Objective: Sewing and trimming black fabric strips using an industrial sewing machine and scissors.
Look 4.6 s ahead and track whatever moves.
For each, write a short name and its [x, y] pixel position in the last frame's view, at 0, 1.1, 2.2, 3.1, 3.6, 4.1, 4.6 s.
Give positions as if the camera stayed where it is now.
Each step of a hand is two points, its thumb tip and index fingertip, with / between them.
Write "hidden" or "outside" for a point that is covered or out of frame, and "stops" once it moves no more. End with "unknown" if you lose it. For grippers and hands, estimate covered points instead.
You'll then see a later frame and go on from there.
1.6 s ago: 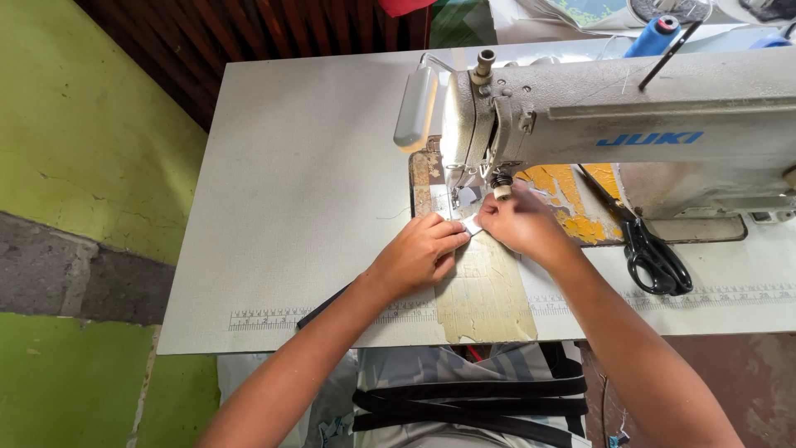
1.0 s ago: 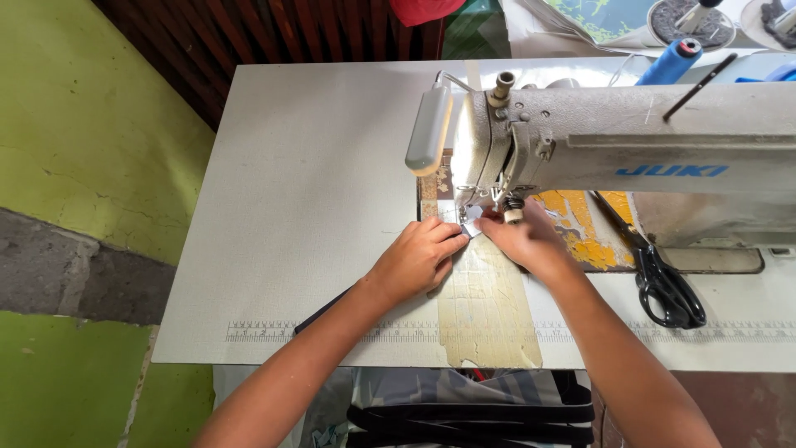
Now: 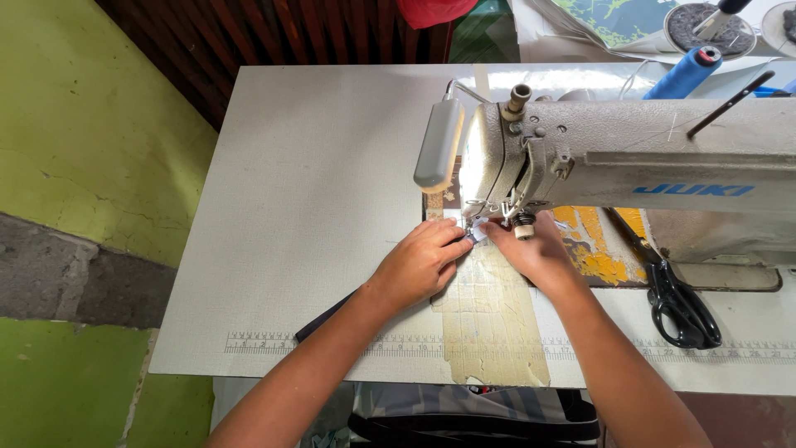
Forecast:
black fabric strip with white lining: [333, 311] [336, 309] [335, 309] [337, 309] [335, 309] [334, 306] [335, 292]
right hand: [484, 227]/[492, 232] [482, 226]/[490, 228] [508, 229]/[532, 245] [744, 295]/[745, 275] [747, 298]/[765, 274] stops

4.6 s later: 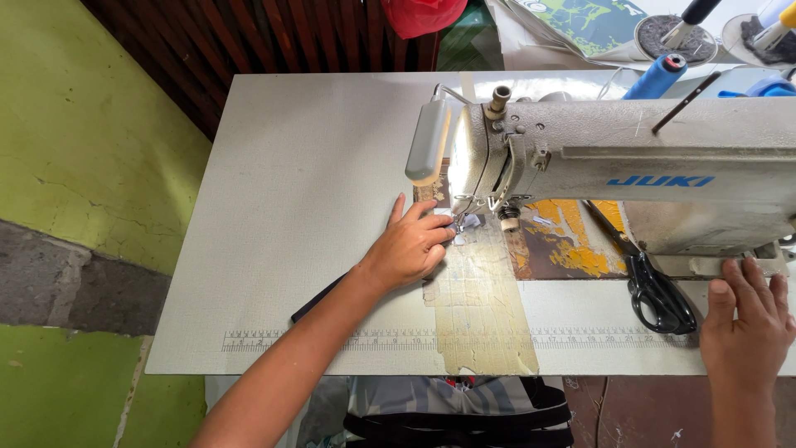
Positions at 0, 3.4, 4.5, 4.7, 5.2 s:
black fabric strip with white lining: [328, 291] [294, 280] [300, 308] [300, 309] [262, 337]
black scissors: [641, 269] [641, 269] [413, 332] [416, 331] [496, 378]
left hand: [436, 244]/[454, 237] [357, 193]/[369, 183] [373, 262]/[366, 254] [373, 261]/[366, 253] [347, 315]/[352, 307]
right hand: [716, 285]/[729, 265] [718, 272]/[724, 244] [423, 348]/[413, 310] [420, 353]/[416, 307] [523, 414]/[491, 349]

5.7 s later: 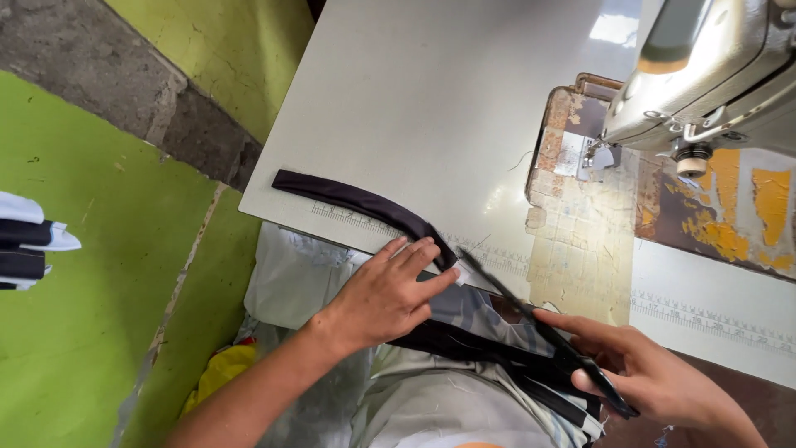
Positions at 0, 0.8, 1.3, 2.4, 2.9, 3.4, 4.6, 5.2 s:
black fabric strip with white lining: [373, 204] [370, 203] [370, 202] [372, 202] [341, 190] [359, 159] [594, 330] [592, 350]
black scissors: [553, 339] [565, 331] [558, 323] [561, 329] [589, 319] hidden [795, 258] [795, 258]
left hand: [426, 296]/[453, 271] [421, 304]/[454, 270] [421, 303]/[456, 270] [420, 301]/[456, 270] [388, 283]/[422, 252] [430, 231]/[450, 194] [600, 317]/[586, 315] [599, 339]/[585, 345]
right hand: [567, 369]/[533, 315] [593, 352]/[537, 313] [578, 344]/[525, 303] [581, 365]/[539, 313] [606, 345]/[570, 297] outside/[599, 405] [610, 338]/[571, 328] [634, 370]/[596, 346]

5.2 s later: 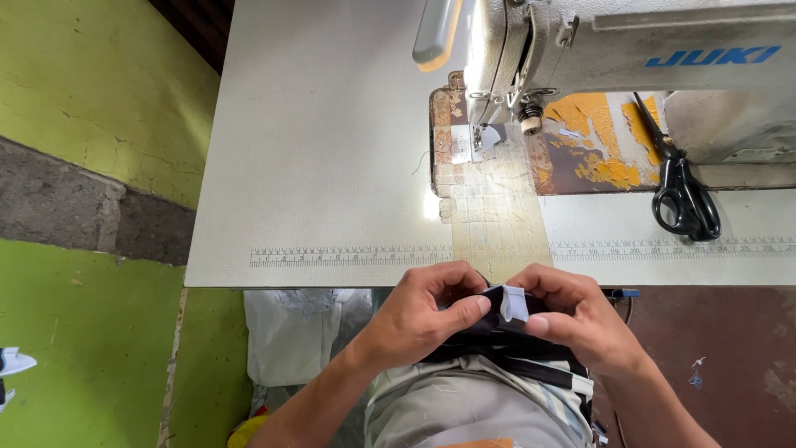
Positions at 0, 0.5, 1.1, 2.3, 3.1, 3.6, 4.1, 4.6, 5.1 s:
black fabric strip with white lining: [493, 311] [494, 322] [470, 314] [461, 302] [343, 215] [382, 238] [388, 237] [388, 215] [387, 152]
left hand: [488, 300]/[482, 309] [482, 295]/[477, 301] [503, 333]/[486, 304] [459, 284]/[457, 293] [403, 228]/[407, 236] [456, 272]/[469, 246] [467, 269]/[471, 254] [470, 226]/[461, 228] [471, 167]/[469, 143]
right hand: [527, 317]/[507, 306] [506, 334]/[504, 307] [508, 318]/[507, 308] [457, 293]/[456, 291] [437, 209]/[429, 213] [515, 237]/[481, 239] [514, 253]/[482, 247] [511, 261]/[484, 244] [519, 182]/[486, 175]

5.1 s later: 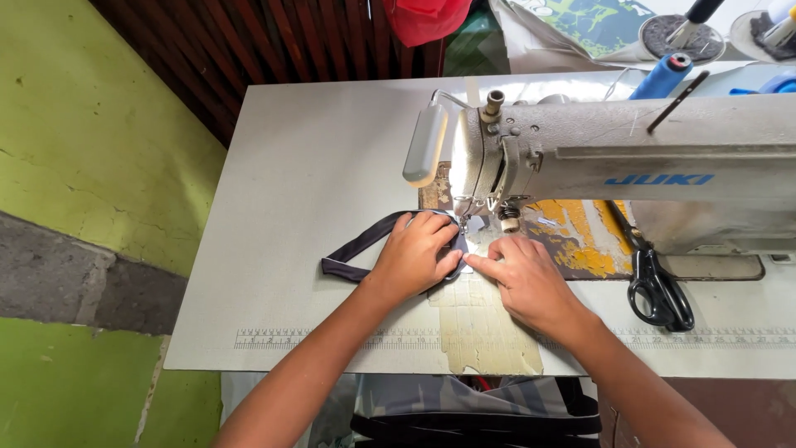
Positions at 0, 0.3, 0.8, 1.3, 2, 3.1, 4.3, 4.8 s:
black fabric strip with white lining: [379, 236] [381, 230] [382, 229] [382, 224] [383, 224] [382, 221] stops
left hand: [458, 253]/[455, 230] [458, 247]/[456, 224] [457, 243]/[456, 221] [458, 250]/[456, 240] [456, 246]/[452, 247] [458, 240]/[459, 234] stops
right hand: [503, 269]/[472, 260] [502, 266]/[470, 252] [501, 265]/[467, 248] [503, 262]/[469, 246] [501, 257]/[469, 241] unknown

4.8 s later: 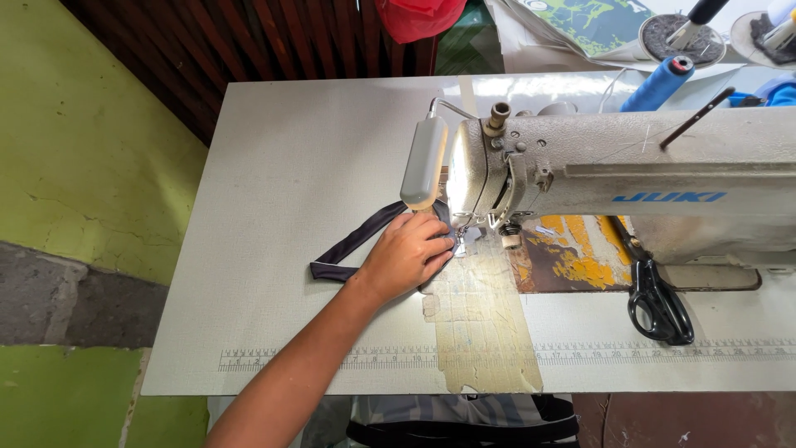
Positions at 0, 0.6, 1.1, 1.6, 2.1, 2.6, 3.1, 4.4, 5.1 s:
black fabric strip with white lining: [372, 231] [395, 237] [402, 274] [429, 274] [426, 279] [424, 279] [424, 275] [421, 265] [376, 229]
left hand: [451, 254]/[450, 248] [421, 296]/[420, 293] [428, 240]/[449, 233] [433, 255]/[445, 243] [454, 262]/[454, 241] [453, 261]/[455, 240] [452, 252]/[453, 233] [456, 246]/[458, 221] [388, 210]/[382, 186]

